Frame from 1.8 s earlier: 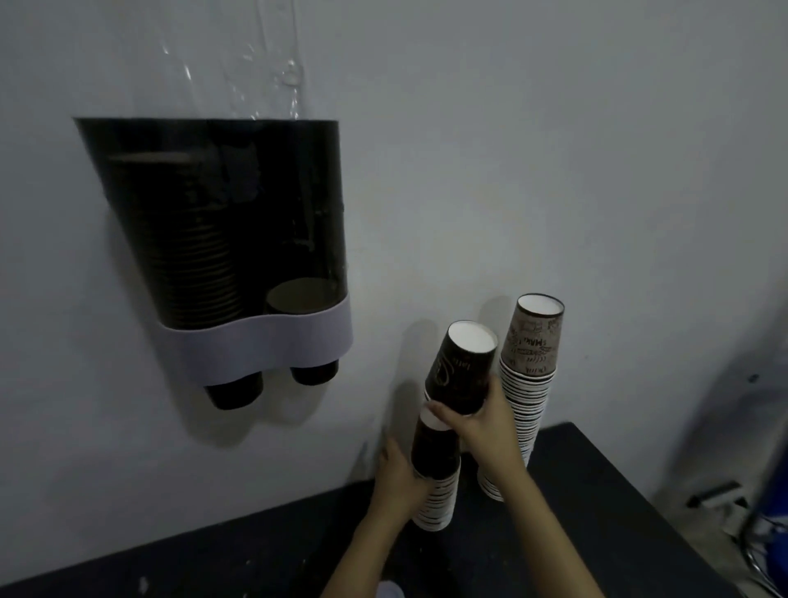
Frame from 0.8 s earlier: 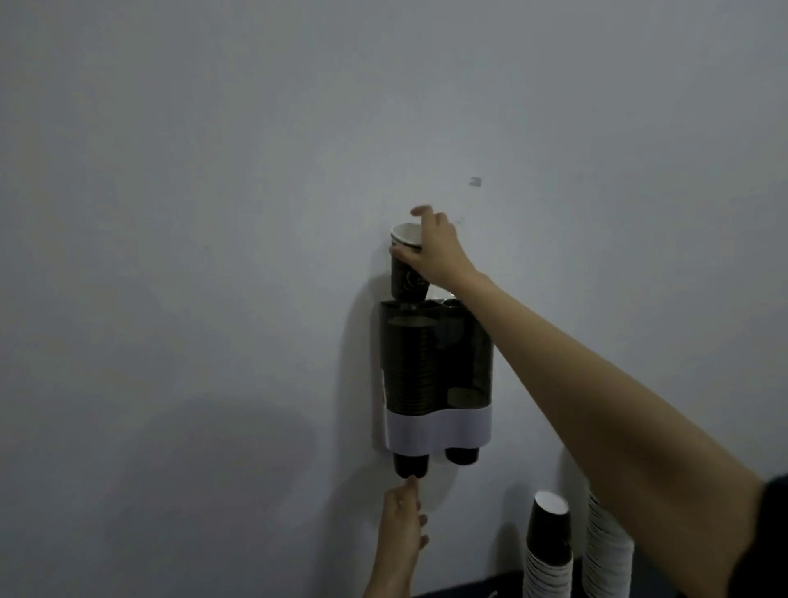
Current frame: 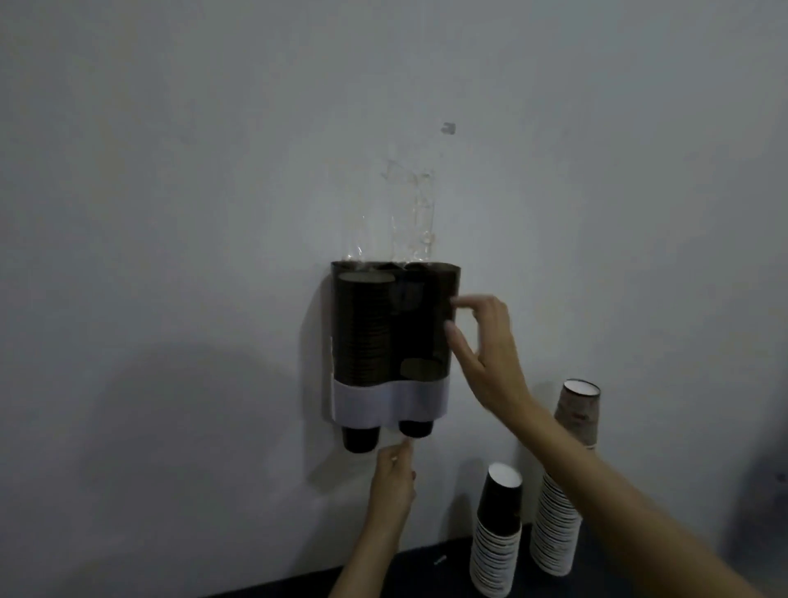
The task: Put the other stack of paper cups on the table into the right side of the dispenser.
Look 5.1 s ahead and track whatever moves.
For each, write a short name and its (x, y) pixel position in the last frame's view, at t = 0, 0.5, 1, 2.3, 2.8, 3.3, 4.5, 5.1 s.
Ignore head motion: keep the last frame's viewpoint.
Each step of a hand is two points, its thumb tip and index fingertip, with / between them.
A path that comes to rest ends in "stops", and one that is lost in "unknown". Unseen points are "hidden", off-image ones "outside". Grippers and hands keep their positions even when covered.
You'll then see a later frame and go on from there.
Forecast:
bunch of dark brown paper cups: (500, 501) (502, 501) (491, 524) (523, 348) (423, 257) hidden hidden hidden
bunch of black coffee-print paper cups: hidden hidden hidden (508, 520) (508, 520) (508, 520) (490, 524) (510, 477)
left hand: (405, 436)/(407, 444) (484, 574)/(460, 544) (500, 581)/(478, 544) (458, 453)/(445, 420) (421, 469)/(415, 442) (426, 455)/(424, 425) (502, 582)/(474, 543) (479, 489)/(476, 429)
right hand: (446, 322)/(449, 307) (484, 539)/(513, 493) (477, 572)/(490, 530) (544, 359)/(546, 328) (405, 250)/(427, 237) (403, 261)/(414, 267) (469, 552)/(491, 511) (529, 520)/(531, 446)

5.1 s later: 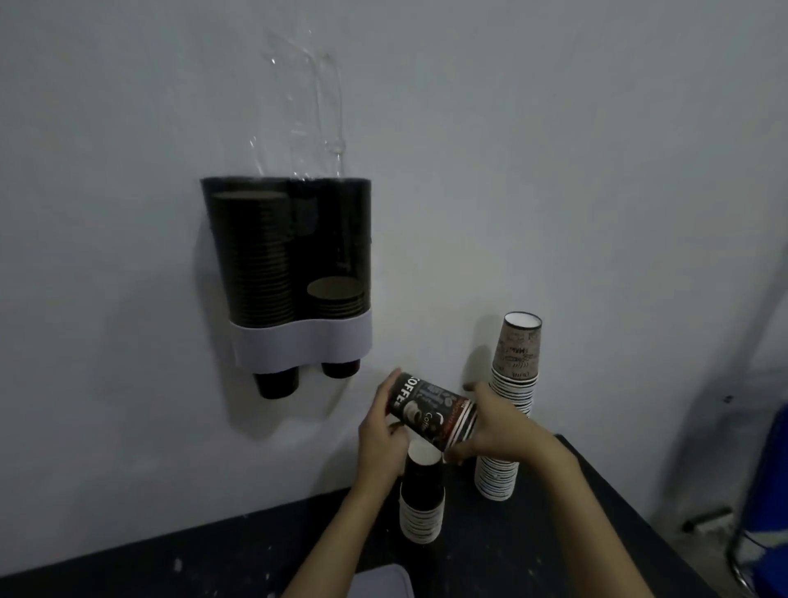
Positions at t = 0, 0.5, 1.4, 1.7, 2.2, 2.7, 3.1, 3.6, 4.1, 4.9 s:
bunch of black coffee-print paper cups: (432, 413) (373, 76) hidden hidden hidden hidden hidden hidden hidden hidden
bunch of dark brown paper cups: (424, 478) (424, 478) (424, 478) (424, 478) (422, 474) (437, 435) (434, 421) (431, 208) (320, 193) hidden
left hand: (398, 426)/(397, 365) (349, 433)/(342, 403) (347, 415)/(341, 383) (372, 513)/(388, 511) (430, 532)/(410, 487) (440, 533)/(412, 487) (403, 398)/(385, 365) (312, 379)/(340, 382) (276, 361)/(331, 371) (366, 446)/(379, 453)
right hand: (443, 456)/(459, 381) (388, 86)/(451, 42) (387, 184)/(389, 171) (426, 493)/(453, 443) (402, 518)/(426, 479) (412, 485)/(432, 447) (426, 478)/(452, 428) (445, 184)/(467, 178) (295, 151)/(338, 155) (424, 523)/(459, 478)

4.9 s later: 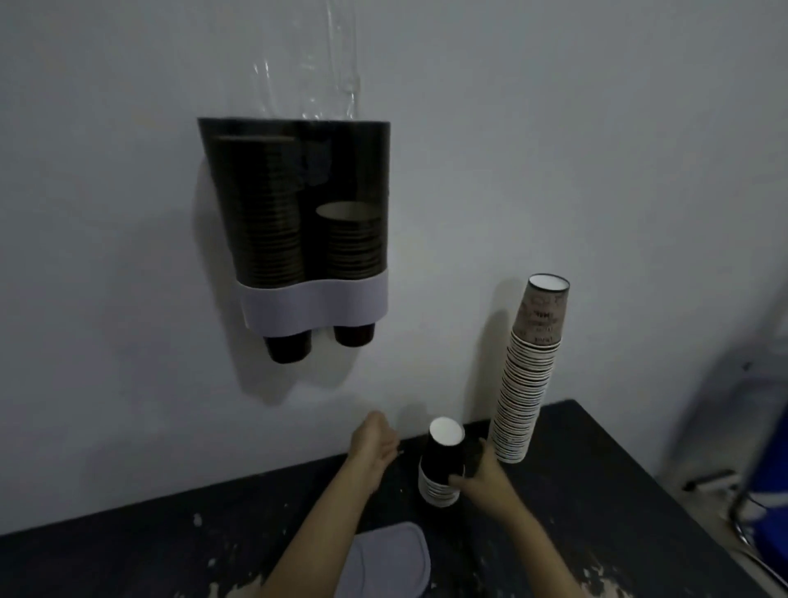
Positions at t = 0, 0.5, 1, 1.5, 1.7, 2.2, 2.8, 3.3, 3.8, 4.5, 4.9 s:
bunch of dark brown paper cups: (442, 455) (444, 450) (453, 436) (478, 400) (473, 400) (484, 346) outside hidden hidden hidden hidden
bunch of grey printed paper cups: hidden hidden hidden (446, 475) (446, 475) (446, 475) (446, 475) (446, 475) (446, 475) (443, 462) (453, 444)
left hand: (381, 411)/(395, 419) (439, 514)/(407, 460) (443, 506)/(420, 458) (414, 481)/(396, 440) (427, 387)/(394, 368) (400, 322)/(404, 315) (359, 372)/(355, 376) (352, 355)/(343, 345) (382, 407)/(382, 402) (409, 479)/(424, 486) (423, 461)/(437, 464)
right hand: (440, 486)/(474, 443) (417, 491)/(447, 459) (420, 479)/(453, 452) (437, 440)/(463, 414) (438, 443)/(468, 402) (474, 330)/(503, 295) outside (304, 98)/(342, 74) (465, 428)/(475, 413) (414, 497)/(443, 464) (417, 473)/(459, 439)

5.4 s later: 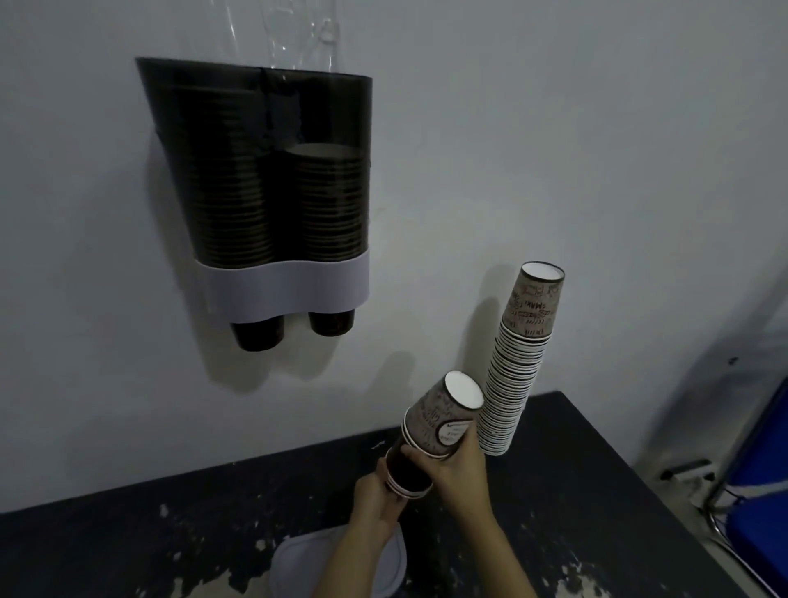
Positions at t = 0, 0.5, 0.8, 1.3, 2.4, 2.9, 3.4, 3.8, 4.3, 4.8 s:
bunch of grey printed paper cups: (442, 415) (450, 407) (444, 430) (458, 374) hidden hidden hidden hidden hidden hidden
small bunch of dark brown paper cups: (408, 471) (413, 454) (420, 473) (426, 477) (426, 477) (426, 477) (430, 467) (434, 441) outside hidden
left hand: (387, 463)/(403, 466) (406, 453)/(412, 449) (410, 475)/(411, 452) (393, 462)/(396, 438) (351, 360)/(340, 328) (395, 415)/(378, 387) (439, 475)/(420, 416) (424, 436)/(420, 439) (338, 362)/(348, 353) (328, 346)/(331, 340)
right hand: (398, 456)/(438, 411) (410, 445)/(445, 404) (412, 460)/(448, 427) (423, 408)/(456, 387) (259, 49)/(301, 81) (500, 359)/(468, 366) (465, 465)/(456, 482) (440, 434)/(446, 433) outside (257, 20)/(305, 5)

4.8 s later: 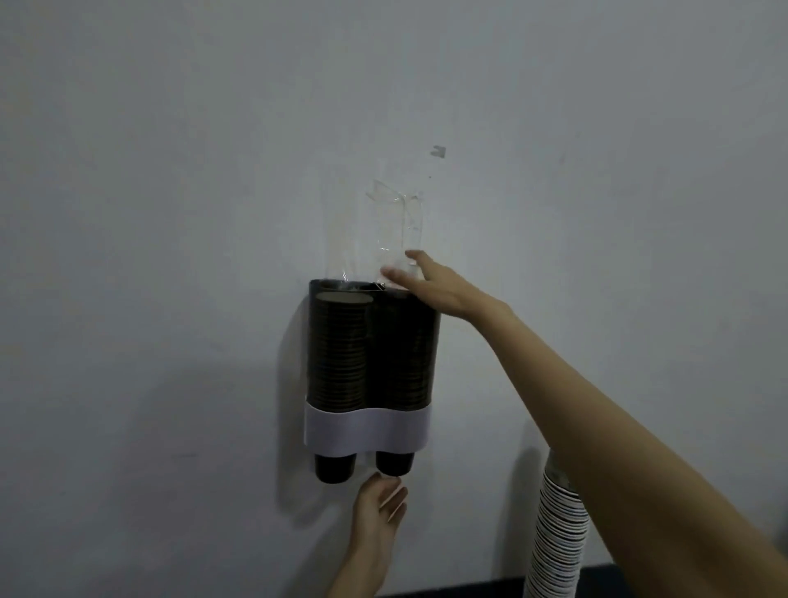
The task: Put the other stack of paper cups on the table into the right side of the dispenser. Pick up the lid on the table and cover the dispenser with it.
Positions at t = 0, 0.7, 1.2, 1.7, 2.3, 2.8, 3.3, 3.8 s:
lavender dispenser lid: hidden hidden hidden hidden hidden outside outside (405, 488)
left hand: (393, 485)/(397, 479) (361, 470)/(309, 445) (354, 462)/(321, 441) (353, 467)/(321, 447) (354, 469)/(324, 446) outside outside (387, 553)/(348, 487)
right hand: (386, 271)/(406, 254) (379, 462)/(397, 438) (379, 467)/(397, 445) (379, 467)/(396, 445) (378, 468)/(396, 444) outside outside (435, 551)/(450, 510)

